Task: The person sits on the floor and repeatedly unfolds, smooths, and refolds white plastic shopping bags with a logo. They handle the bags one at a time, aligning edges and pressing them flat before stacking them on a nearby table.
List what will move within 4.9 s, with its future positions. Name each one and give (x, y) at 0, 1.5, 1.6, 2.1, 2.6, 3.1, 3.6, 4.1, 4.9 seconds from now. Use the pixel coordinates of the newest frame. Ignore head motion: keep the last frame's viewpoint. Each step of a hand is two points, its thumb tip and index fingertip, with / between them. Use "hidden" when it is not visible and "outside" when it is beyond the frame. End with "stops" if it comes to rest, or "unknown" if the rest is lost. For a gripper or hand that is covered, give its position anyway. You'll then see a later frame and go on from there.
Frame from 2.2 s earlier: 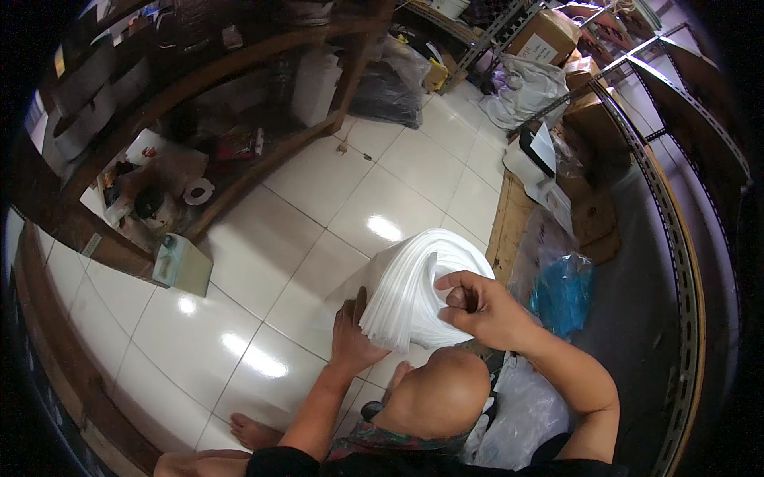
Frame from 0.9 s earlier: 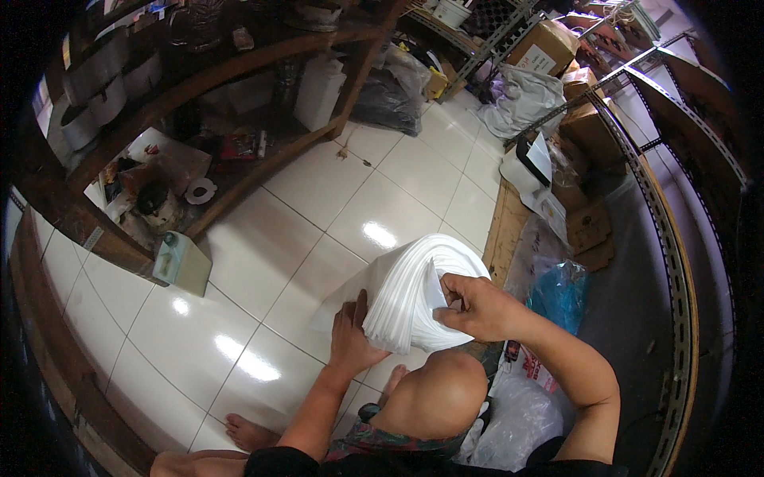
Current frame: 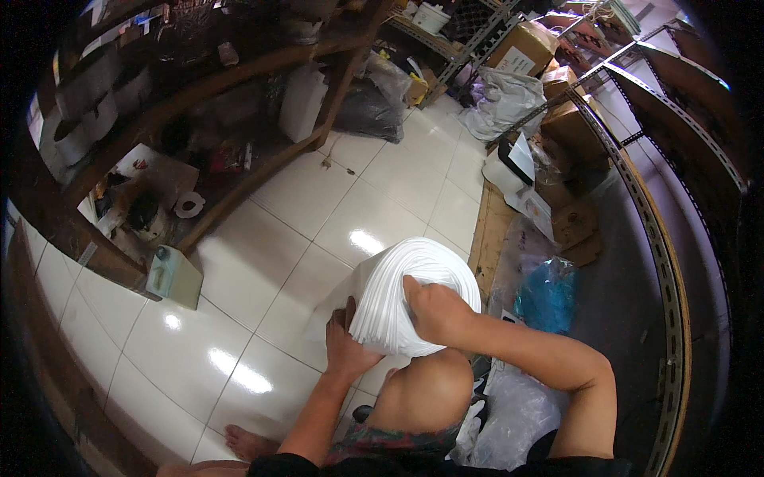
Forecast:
stack of white plastic shopping bags: (396, 296) (391, 296) (400, 299) (388, 297) (389, 296) (381, 301) (378, 304) (383, 296) (401, 248)
left hand: (391, 342)/(356, 299) (387, 337)/(376, 311) (381, 337)/(370, 313) (384, 343)/(370, 314) (376, 345)/(366, 313) (348, 345)/(343, 322) (344, 351)/(344, 333) (349, 360)/(351, 351) (394, 295)/(387, 298)
right hand: (415, 314)/(415, 291) (415, 304)/(432, 236) (465, 267)/(502, 195) (412, 299)/(427, 229) (435, 309)/(459, 235) (378, 335)/(381, 317) (360, 343)/(372, 318) (362, 340)/(374, 316) (394, 303)/(410, 288)

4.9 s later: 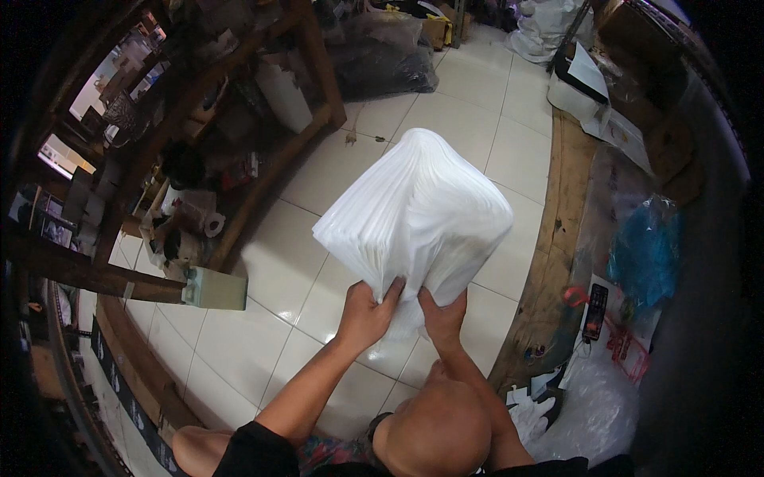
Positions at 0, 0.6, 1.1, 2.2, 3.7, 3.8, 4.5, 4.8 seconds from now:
stack of white plastic shopping bags: (415, 221) (412, 259) (374, 277) (382, 274) stops
left hand: (400, 284)/(399, 285) (388, 220)/(394, 226) (304, 278)/(307, 282) (305, 278)/(307, 283) (299, 284)/(299, 284) (299, 284)/(298, 284) (302, 299)/(283, 298) (301, 299)/(283, 297)
right hand: (420, 288)/(444, 266) (431, 247)/(438, 232) (419, 262)/(436, 228) (397, 294)/(386, 282) (453, 256)/(453, 251) (460, 253)/(461, 247) (466, 243)/(476, 237) (466, 243)/(476, 240)

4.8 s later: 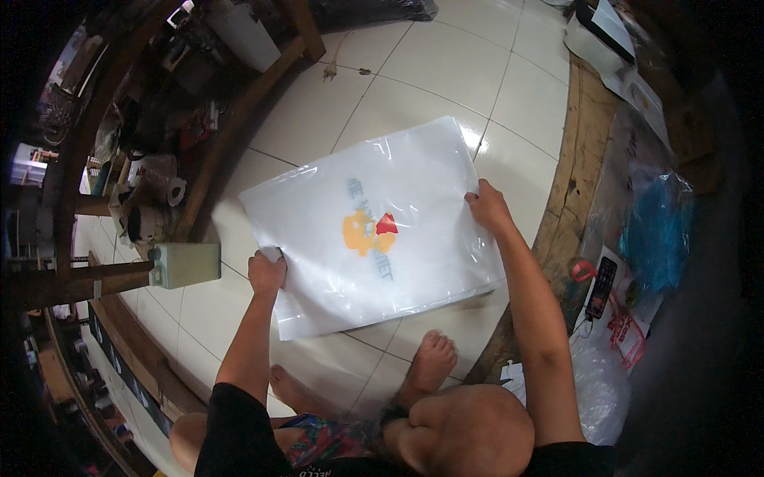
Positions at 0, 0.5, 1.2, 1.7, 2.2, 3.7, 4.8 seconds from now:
stack of white plastic shopping bags: (372, 230) (373, 229) (403, 213) (406, 208) (396, 215) (368, 232) (371, 219)
left hand: (280, 259)/(262, 257) (280, 254)/(252, 241) (410, 144)/(391, 129) (411, 146)/(396, 134) (385, 150)/(364, 142) (287, 259)/(266, 261) (276, 267)/(255, 261)
right hand: (467, 195)/(478, 192) (476, 197)/(491, 186) (443, 299)/(435, 304) (448, 299)/(441, 305) (426, 316)/(415, 320) (465, 199)/(479, 200) (438, 272)/(447, 229)

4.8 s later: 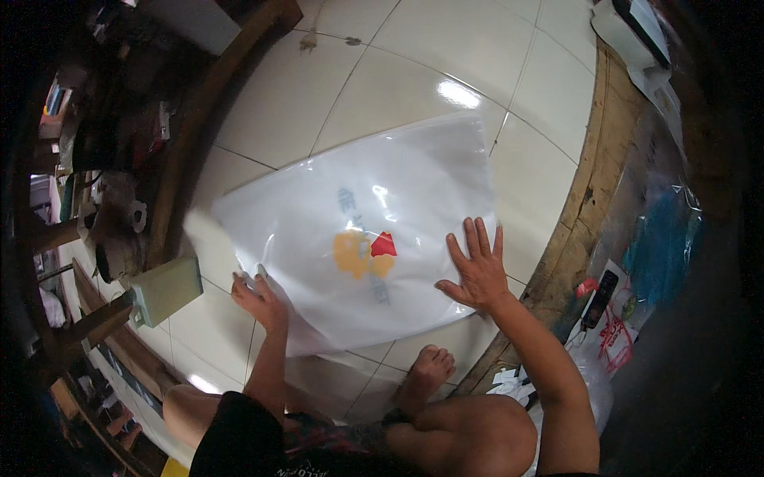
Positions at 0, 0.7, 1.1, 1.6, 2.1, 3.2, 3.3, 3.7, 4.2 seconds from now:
stack of white plastic shopping bags: (368, 242) (367, 244) (362, 249) (357, 244) (353, 233) (344, 229) stops
left hand: (262, 275)/(239, 270) (418, 287)/(389, 252) (332, 300)/(295, 278) (339, 296)/(305, 274) (406, 251)/(376, 212) (441, 200)/(418, 157) (432, 196)/(406, 154) (325, 209)/(294, 178) (283, 211)/(254, 187)
right hand: (439, 284)/(452, 236) (443, 274)/(451, 232) (449, 268)/(457, 227) (423, 226)/(432, 177) (426, 233)/(431, 186) (419, 186)/(424, 138) (420, 186)/(425, 138) (425, 186)/(427, 139) (424, 181)/(427, 134)

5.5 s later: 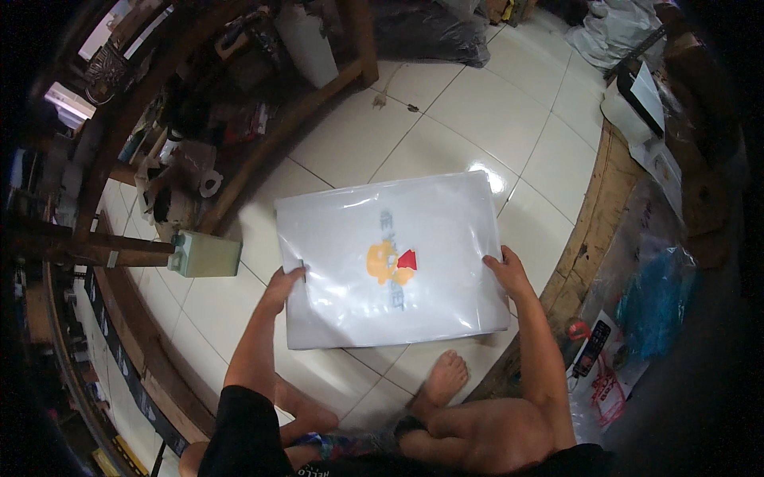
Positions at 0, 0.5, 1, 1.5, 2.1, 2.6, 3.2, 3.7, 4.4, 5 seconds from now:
stack of white plastic shopping bags: (392, 261) (381, 262) (372, 264) (378, 261) (352, 287) (318, 302) (339, 302) (358, 348) (443, 319) (423, 334)
left hand: (306, 269)/(302, 269) (312, 271)/(303, 266) (316, 270)/(320, 270) (329, 276)/(335, 269) (333, 294)/(338, 301) (311, 306)/(335, 302) (329, 306)/(342, 301) (352, 303)/(402, 284) (366, 301)/(416, 288) (364, 296)/(431, 289)
right hand: (485, 258)/(492, 251) (444, 268)/(454, 254) (449, 260)/(458, 244) (445, 258)/(457, 240) (389, 277)/(407, 253) (342, 355)/(333, 314) (415, 321)/(416, 293) (323, 309)/(348, 244) (274, 353)/(272, 258) (328, 335)/(317, 186)

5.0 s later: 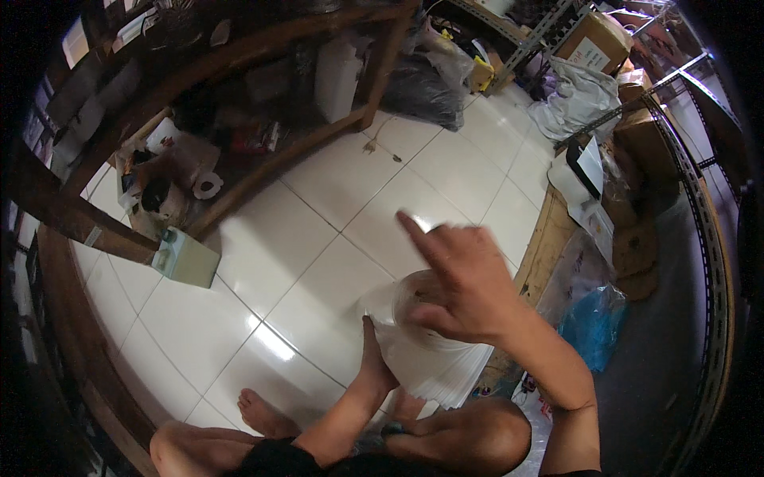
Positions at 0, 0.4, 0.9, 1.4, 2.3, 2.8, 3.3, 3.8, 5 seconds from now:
stack of white plastic shopping bags: (427, 341) (426, 353) (426, 330) (434, 335) (421, 331) (435, 315) (432, 317) (438, 311) (434, 327)
left hand: (361, 315)/(415, 312) (366, 310)/(414, 304) (381, 314)/(418, 307) (414, 329)/(418, 303) (389, 319)/(412, 301) (374, 309)/(417, 301) (403, 327)/(415, 309) (379, 309)/(423, 306) (397, 320)/(423, 315)
right hand: (402, 326)/(415, 210) (349, 347)/(337, 248) (416, 314)/(413, 216) (367, 330)/(339, 217) (373, 359)/(336, 252) (388, 259)/(382, 149) (423, 309)/(415, 212) (453, 259)/(467, 198) (438, 305)/(437, 253)

